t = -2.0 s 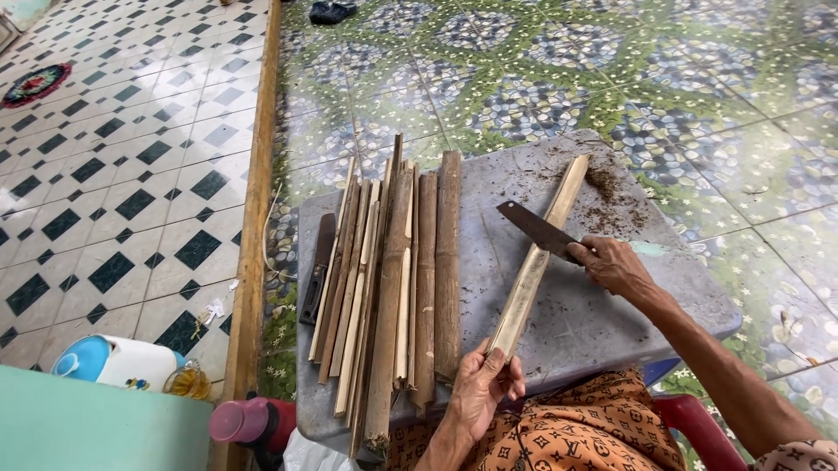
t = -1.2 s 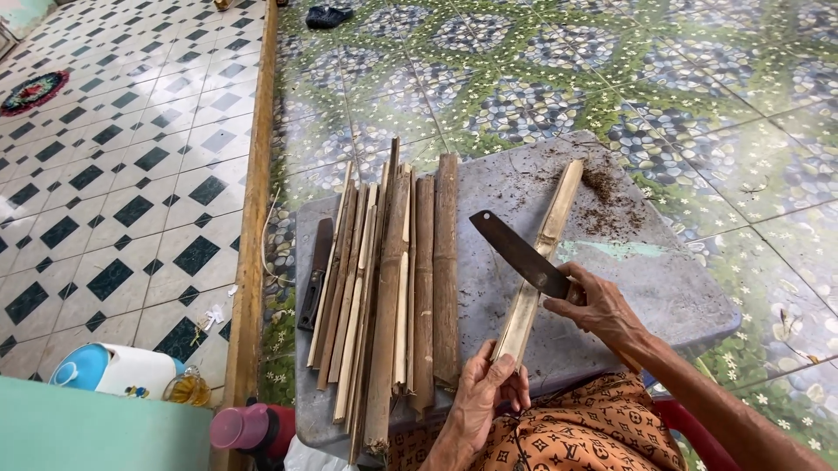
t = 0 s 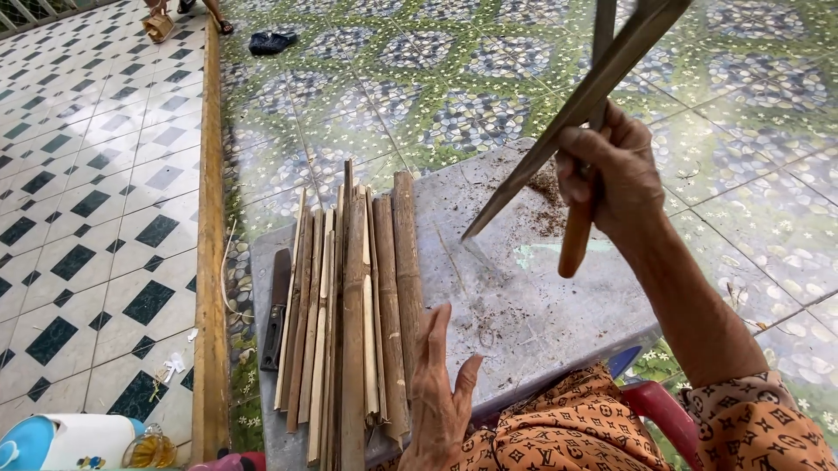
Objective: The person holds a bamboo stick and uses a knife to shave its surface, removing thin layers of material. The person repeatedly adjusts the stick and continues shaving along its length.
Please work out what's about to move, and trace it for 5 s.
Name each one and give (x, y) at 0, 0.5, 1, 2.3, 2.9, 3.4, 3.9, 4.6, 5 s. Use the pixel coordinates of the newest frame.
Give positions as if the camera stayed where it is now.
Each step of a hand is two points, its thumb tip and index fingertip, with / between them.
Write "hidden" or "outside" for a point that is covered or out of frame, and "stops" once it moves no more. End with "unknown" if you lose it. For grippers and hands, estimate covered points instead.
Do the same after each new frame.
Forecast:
split bamboo stick: (583, 105) (549, 202) (481, 333) (489, 340) stops
broad knife with wooden handle: (593, 124) (579, 175) (586, 221) (556, 224) (553, 219) (548, 233) (530, 276) (546, 251) (526, 294)
left hand: (480, 352)/(443, 308) (496, 366)/(478, 319) (480, 390)/(481, 383) (473, 397)/(470, 379) (473, 395)/(480, 376) (475, 393)/(483, 374) (477, 392)/(485, 376) stops
right hand: (563, 138)/(569, 137) (571, 168)/(579, 181) (585, 208)/(585, 216) (555, 218)/(565, 234) (550, 214)/(561, 229) (550, 231)/(552, 239) (533, 274)/(536, 282) (550, 250)/(553, 260) (528, 290)/(542, 304)

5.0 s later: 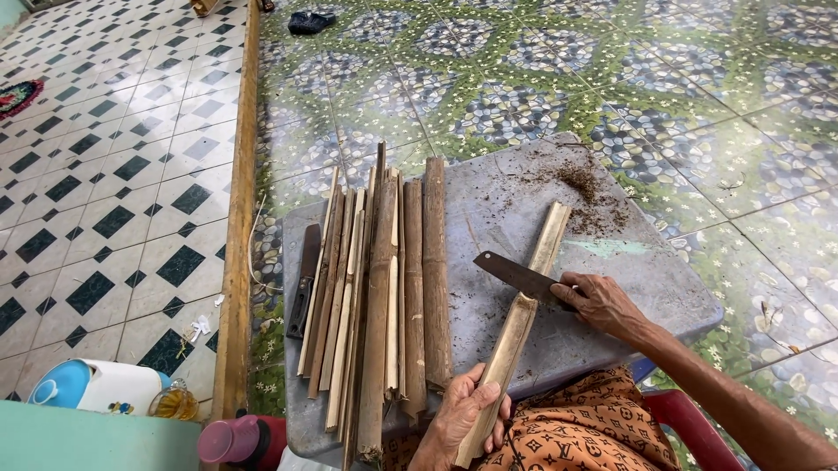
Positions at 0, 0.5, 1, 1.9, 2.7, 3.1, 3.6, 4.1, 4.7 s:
broad knife with wooden handle: (551, 290) (551, 292) (560, 271) (574, 205) (574, 217) (581, 217) (573, 244) (552, 285) (572, 242)
right hand: (555, 287)/(567, 302) (555, 287)/(566, 302) (569, 274)/(565, 279) (576, 202)/(567, 189) (577, 213)/(568, 205) (584, 216)/(580, 202) (578, 243)/(569, 232) (567, 280)/(552, 266) (580, 242)/(570, 230)

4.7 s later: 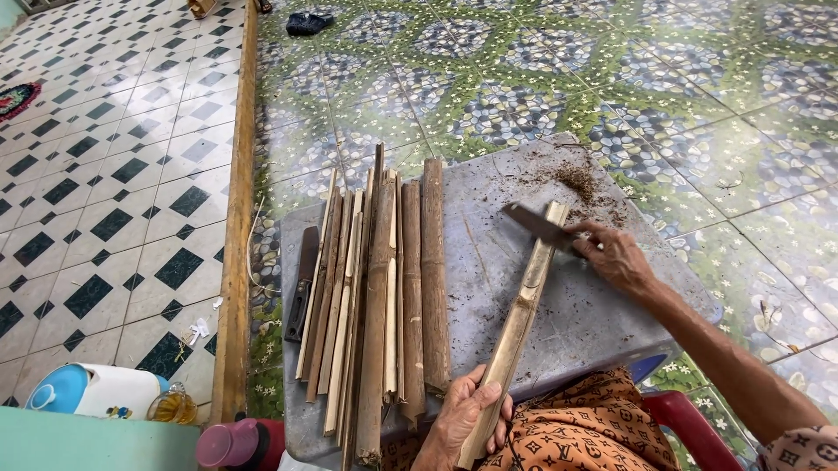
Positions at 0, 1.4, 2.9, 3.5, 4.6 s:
broad knife with wooden handle: (570, 242) (564, 242) (564, 252) (552, 273) (559, 241)
right hand: (577, 242)/(567, 231) (563, 242)/(558, 229) (572, 256)/(563, 240) (562, 271)/(552, 255) (568, 237)/(560, 224)

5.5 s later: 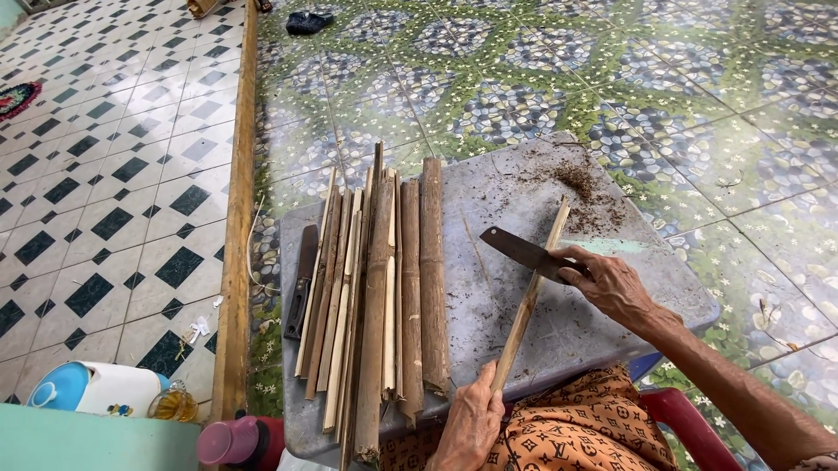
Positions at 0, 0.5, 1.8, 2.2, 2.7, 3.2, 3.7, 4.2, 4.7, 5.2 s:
broad knife with wooden handle: (555, 267) (575, 242) (595, 280) (594, 282) (615, 212) (603, 201) (604, 205) (601, 203) (573, 236) (604, 219)
left hand: (497, 391)/(493, 353) (499, 392)/(492, 353) (533, 413)/(487, 340) (504, 403)/(482, 343) (500, 389)/(493, 358) stops
right hand: (560, 270)/(550, 256) (581, 249)/(573, 231) (599, 282)/(591, 269) (598, 283)/(593, 276) (619, 214)/(619, 205) (603, 197)/(596, 179) (604, 205)/(599, 187) (603, 203)/(595, 183) (585, 241)/(574, 222) (606, 222)/(600, 204)

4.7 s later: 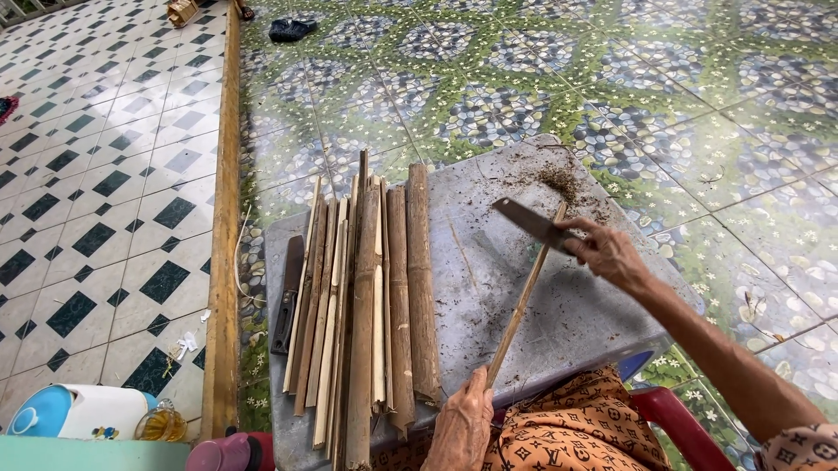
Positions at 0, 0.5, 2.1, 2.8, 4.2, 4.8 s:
split bamboo stick: (511, 326) (513, 325) (493, 315) stops
broad knife with wooden handle: (560, 239) (590, 221) (597, 270) stops
left hand: (492, 393)/(483, 363) (492, 391)/(483, 360) (476, 377)/(477, 333) unknown
right hand: (572, 243)/(561, 225) (591, 224)/(585, 207) (596, 279)/(592, 245) stops

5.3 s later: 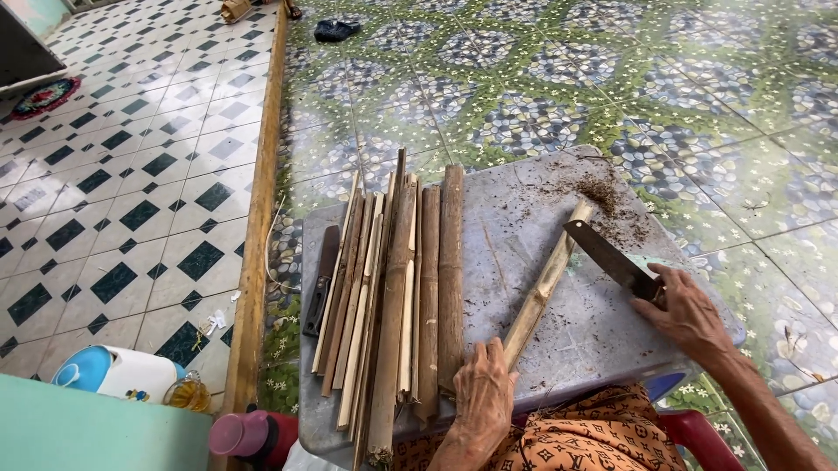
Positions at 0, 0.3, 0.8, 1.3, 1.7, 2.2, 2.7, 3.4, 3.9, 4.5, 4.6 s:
split bamboo stick: (526, 317) (529, 320) (536, 330) (534, 331) (531, 330) (529, 330) (532, 329) (533, 328) (532, 322) (537, 324) (540, 327)
broad knife with wooden handle: (642, 284) (641, 284) (633, 284) (643, 250) (613, 214) (611, 215) (599, 227) (608, 222) (580, 266) stops
left hand: (514, 375)/(492, 337) (517, 376)/(500, 360) (530, 371)/(525, 368) (529, 369)/(534, 360) (523, 365)/(518, 346) (520, 364)/(504, 344) (523, 364)/(528, 348) (524, 364)/(523, 343) (522, 362)/(515, 340) (540, 383)/(512, 343) (544, 394)/(517, 349)
right hand: (633, 302)/(650, 266) (639, 302)/(647, 271) (639, 299)/(641, 279) (646, 264)/(650, 256) (610, 210)/(623, 220) (607, 214)/(620, 227) (599, 226)/(608, 238) (607, 224)/(620, 240) (585, 263)/(597, 278) stops

